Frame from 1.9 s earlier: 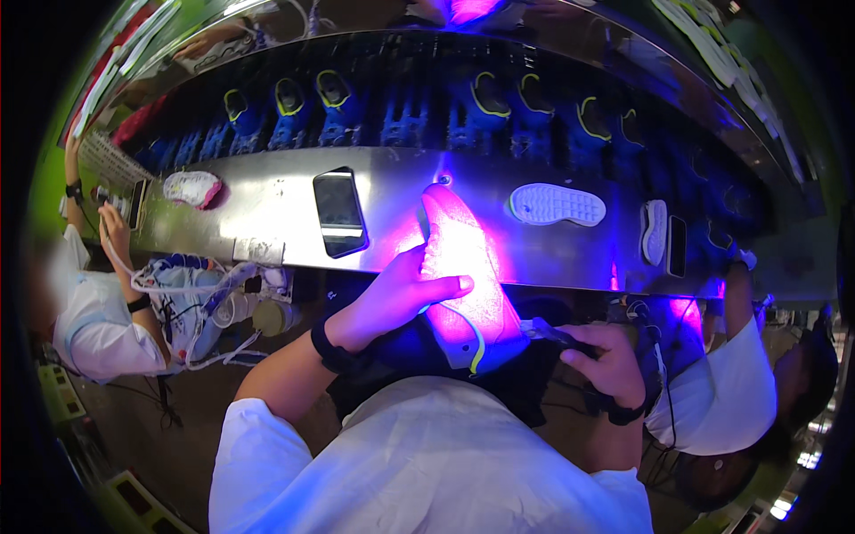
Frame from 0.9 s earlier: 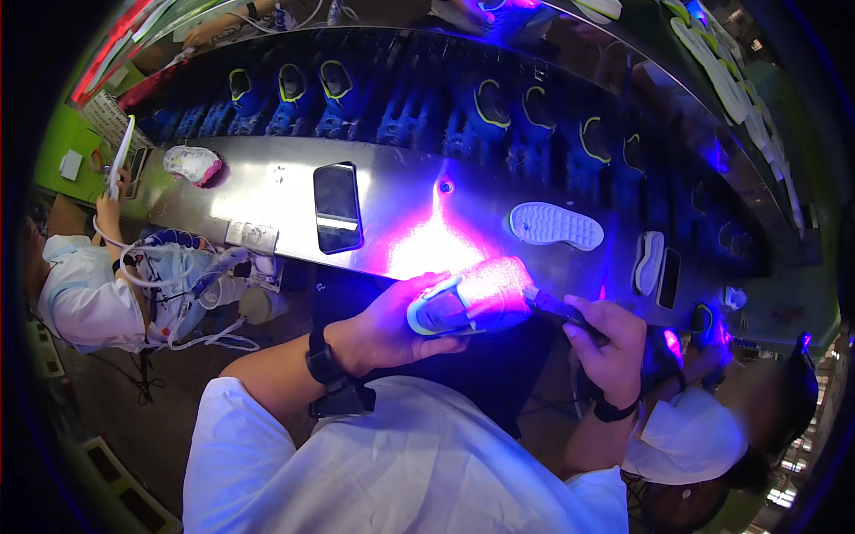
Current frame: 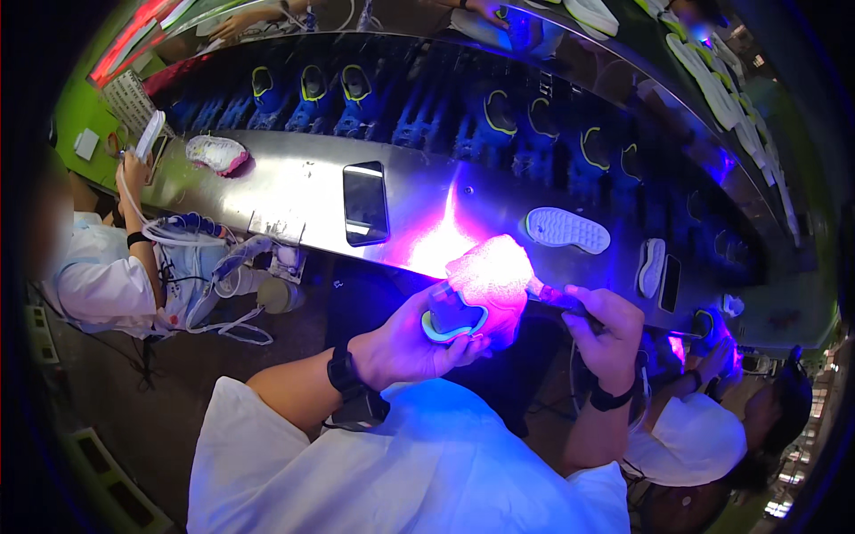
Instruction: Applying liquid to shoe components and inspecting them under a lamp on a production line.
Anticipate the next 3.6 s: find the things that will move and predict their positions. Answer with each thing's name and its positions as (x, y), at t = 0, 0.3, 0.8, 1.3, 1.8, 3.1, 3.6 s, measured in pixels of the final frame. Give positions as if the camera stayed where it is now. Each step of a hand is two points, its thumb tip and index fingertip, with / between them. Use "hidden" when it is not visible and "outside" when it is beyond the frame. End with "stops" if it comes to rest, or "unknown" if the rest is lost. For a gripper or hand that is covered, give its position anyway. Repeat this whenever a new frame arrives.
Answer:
black-handled applicator brush: (564, 300) (568, 314) (578, 279) (583, 280) (587, 263) (609, 279) (544, 279)
blue shoe upper with lime collar: (481, 291) (499, 299) (548, 275) (415, 116) (398, 92) stops
blue shoe upper with lime collar: (540, 129) (540, 129) (540, 129) (540, 129) (540, 129) (517, 138) (464, 283)
left hand: (448, 277)/(499, 309) (467, 293)/(516, 323) (532, 292)/(543, 246) (430, 83)/(409, 78) (486, 80)/(480, 77) (528, 137)/(518, 133) (486, 323)/(484, 265)
right hand: (566, 318)/(571, 289) (566, 327)/(573, 300) (568, 299)/(578, 276) (572, 304)/(577, 288) (576, 282)/(581, 270) (603, 294)/(607, 277) (544, 296)/(548, 272)

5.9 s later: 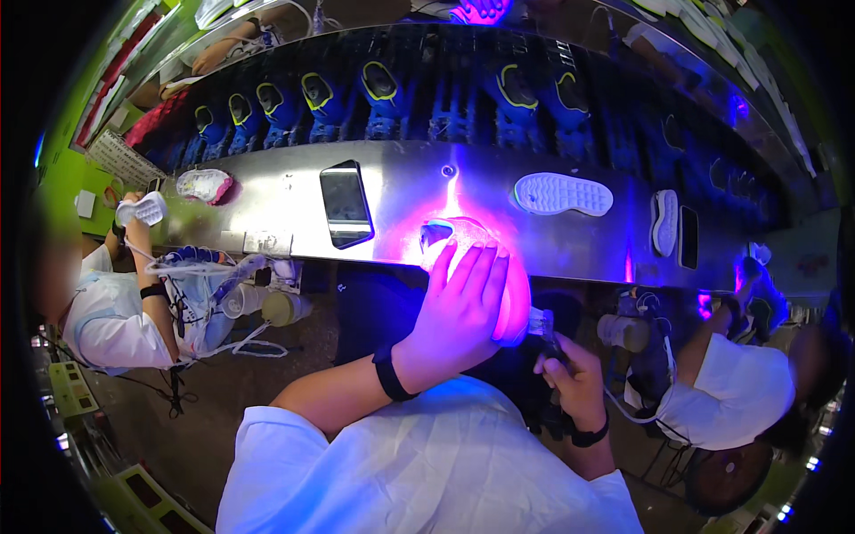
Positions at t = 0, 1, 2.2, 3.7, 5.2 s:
black-handled applicator brush: (550, 339) (565, 229) (554, 276) (556, 338) (534, 268)
blue shoe upper with lime collar: (484, 278) (504, 215) (481, 285) (468, 272) (467, 304)
left hand: (504, 320)/(504, 258) (479, 237)/(480, 165) (477, 329)/(472, 271) (465, 276)/(460, 231) (415, 294)/(461, 277)
right hand: (544, 363)/(541, 333) (557, 254)/(561, 227) (553, 299)/(554, 267) (558, 362)/(554, 330) (528, 292)/(535, 260)

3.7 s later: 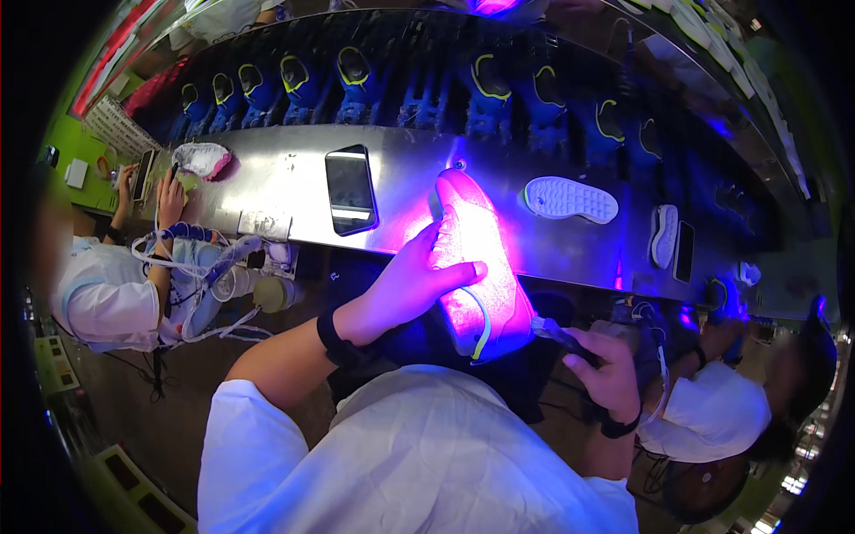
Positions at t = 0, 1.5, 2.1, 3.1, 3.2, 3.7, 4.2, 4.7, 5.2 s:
black-handled applicator brush: (564, 339) (547, 268) (586, 263) (597, 240) (605, 241) (623, 252) (544, 262) (493, 262) (497, 322)
blue shoe upper with lime collar: (476, 267) (462, 304) (391, 100) (357, 77) stops
blue shoe upper with lime collar: (546, 99) (546, 99) (546, 99) (546, 99) (522, 74) (574, 66) (435, 251) (432, 282) (438, 281)
left hand: (484, 271)/(477, 224) (434, 287)/(479, 272) (404, 67)/(382, 54) (473, 47)/(462, 38) (492, 46)/(478, 37) (510, 66)/(504, 67) (462, 289)/(439, 212) (421, 331)/(432, 296) (426, 329)/(439, 294)
right hand: (564, 362)/(562, 331) (540, 291)/(548, 260) (572, 298)/(579, 273) (588, 263)/(592, 246) (596, 264)/(601, 246) (614, 271)/(618, 251) (546, 282)/(550, 254) (493, 276)/(495, 255) (495, 330)/(494, 307)

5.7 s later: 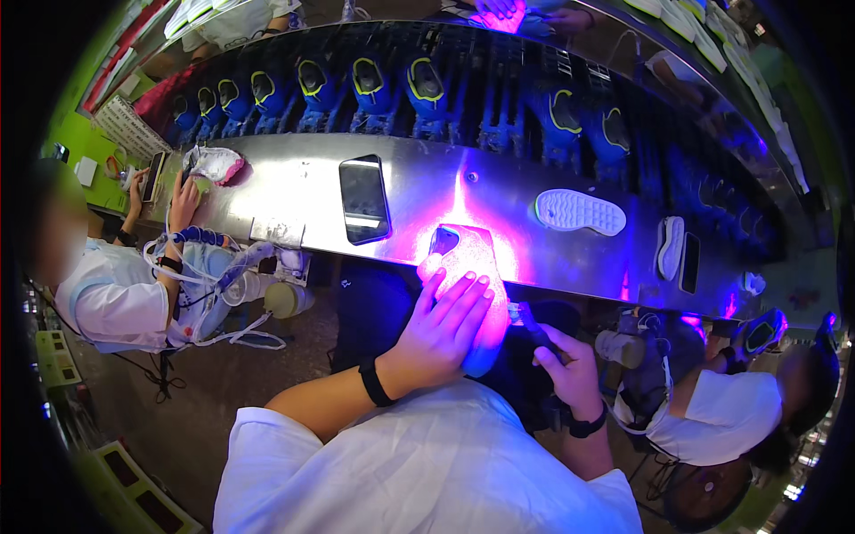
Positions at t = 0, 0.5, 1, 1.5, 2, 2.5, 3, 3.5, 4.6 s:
black-handled applicator brush: (536, 330) (565, 346) (602, 299) (585, 237) (588, 250) (585, 292) (587, 306) (576, 342) (567, 274)
blue shoe upper with lime collar: (470, 291) (507, 280) (532, 240) (521, 198) (508, 268) (514, 296) (528, 275) (496, 277) (479, 267)
left hand: (472, 343)/(485, 296) (527, 324)/(530, 267) (560, 271)/(554, 206) (511, 226)/(511, 158) (488, 328)/(500, 226) (509, 351)/(511, 265) (540, 282)/(530, 257) (503, 282)/(504, 236) (441, 251)/(484, 285)
right hand: (535, 352)/(533, 324) (557, 368)/(555, 342) (597, 317)/(607, 291) (572, 262)/(578, 236) (585, 278)/(589, 243) (582, 319)/(584, 289) (583, 323)/(583, 297) (575, 363)/(571, 335) (571, 296)/(571, 260)

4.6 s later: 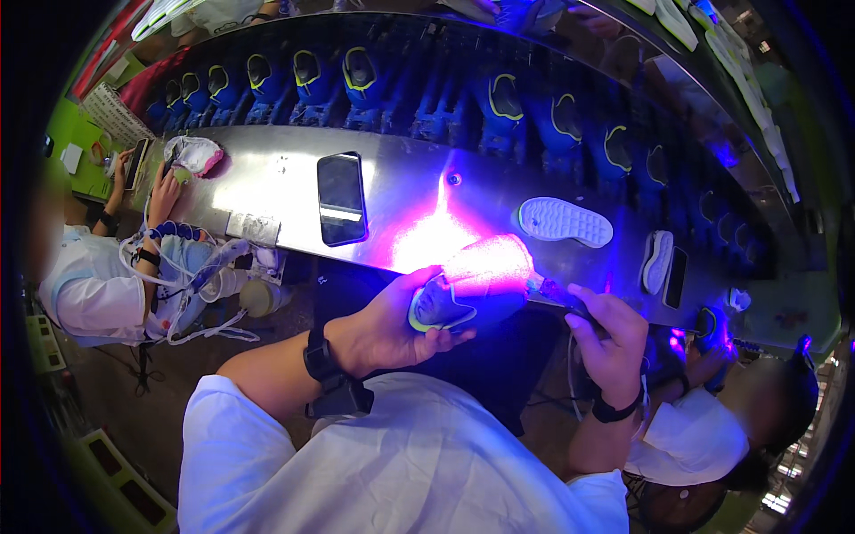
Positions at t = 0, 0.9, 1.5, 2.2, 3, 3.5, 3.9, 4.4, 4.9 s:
black-handled applicator brush: (566, 300) (539, 304) (595, 287) (586, 290) (594, 275) (610, 284) (602, 292) (518, 292) (494, 295)
blue shoe upper with lime collar: (474, 283) (472, 305) (537, 293) (412, 95) (382, 80) stops
blue shoe upper with lime collar: (562, 129) (562, 129) (562, 129) (562, 129) (562, 129) (562, 129) (515, 184) (443, 301) (435, 300)
left hand: (437, 266)/(479, 303) (459, 324)/(473, 242) (505, 340)/(504, 232) (426, 61)/(417, 61) (496, 69)/(486, 58) (549, 85)/(531, 79) (524, 179)/(517, 150) (448, 354)/(452, 308) (428, 351)/(440, 318)
right hand: (568, 321)/(573, 287) (535, 318)/(547, 291) (583, 313)/(593, 278) (575, 315)/(584, 292) (587, 299)/(593, 279) (597, 308)/(604, 287) (594, 310)/(604, 284) (519, 308)/(523, 281) (493, 310)/(495, 287)

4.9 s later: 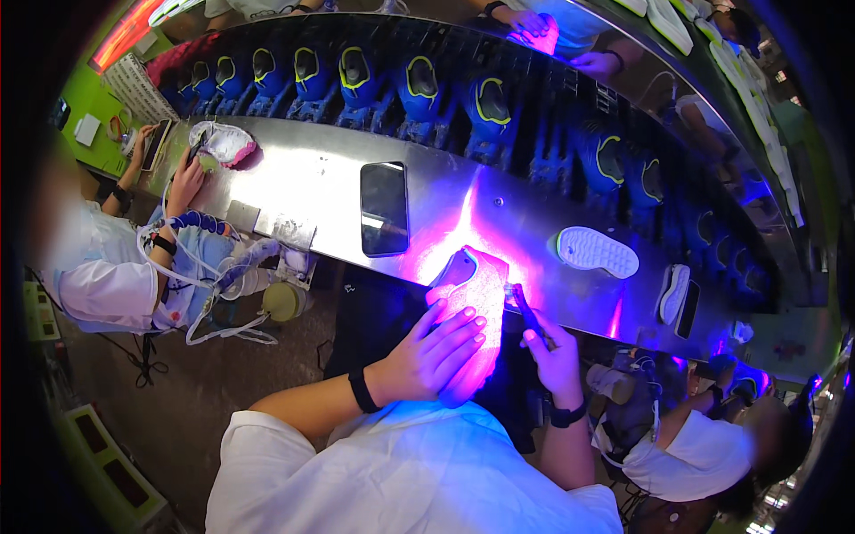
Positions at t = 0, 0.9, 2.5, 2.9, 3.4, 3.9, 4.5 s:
black-handled applicator brush: (528, 315) (554, 365) (615, 292) (622, 298) (611, 338) (595, 357) (590, 380)
blue shoe upper with lime collar: (472, 318) (499, 322) (564, 248) (544, 292) (538, 336) (549, 328) (531, 318)
left hand: (462, 368)/(479, 337) (496, 374)/(520, 332) (538, 267)/(569, 206) (523, 343)/(551, 250) (535, 396)/(543, 294) (577, 341)/(540, 289) (547, 326)/(551, 276)
right hand: (526, 330)/(529, 307) (551, 385)/(552, 357) (600, 315)/(611, 288) (616, 319)/(623, 285) (606, 362)/(609, 331) (588, 370)/(592, 344) (589, 401)/(587, 372)

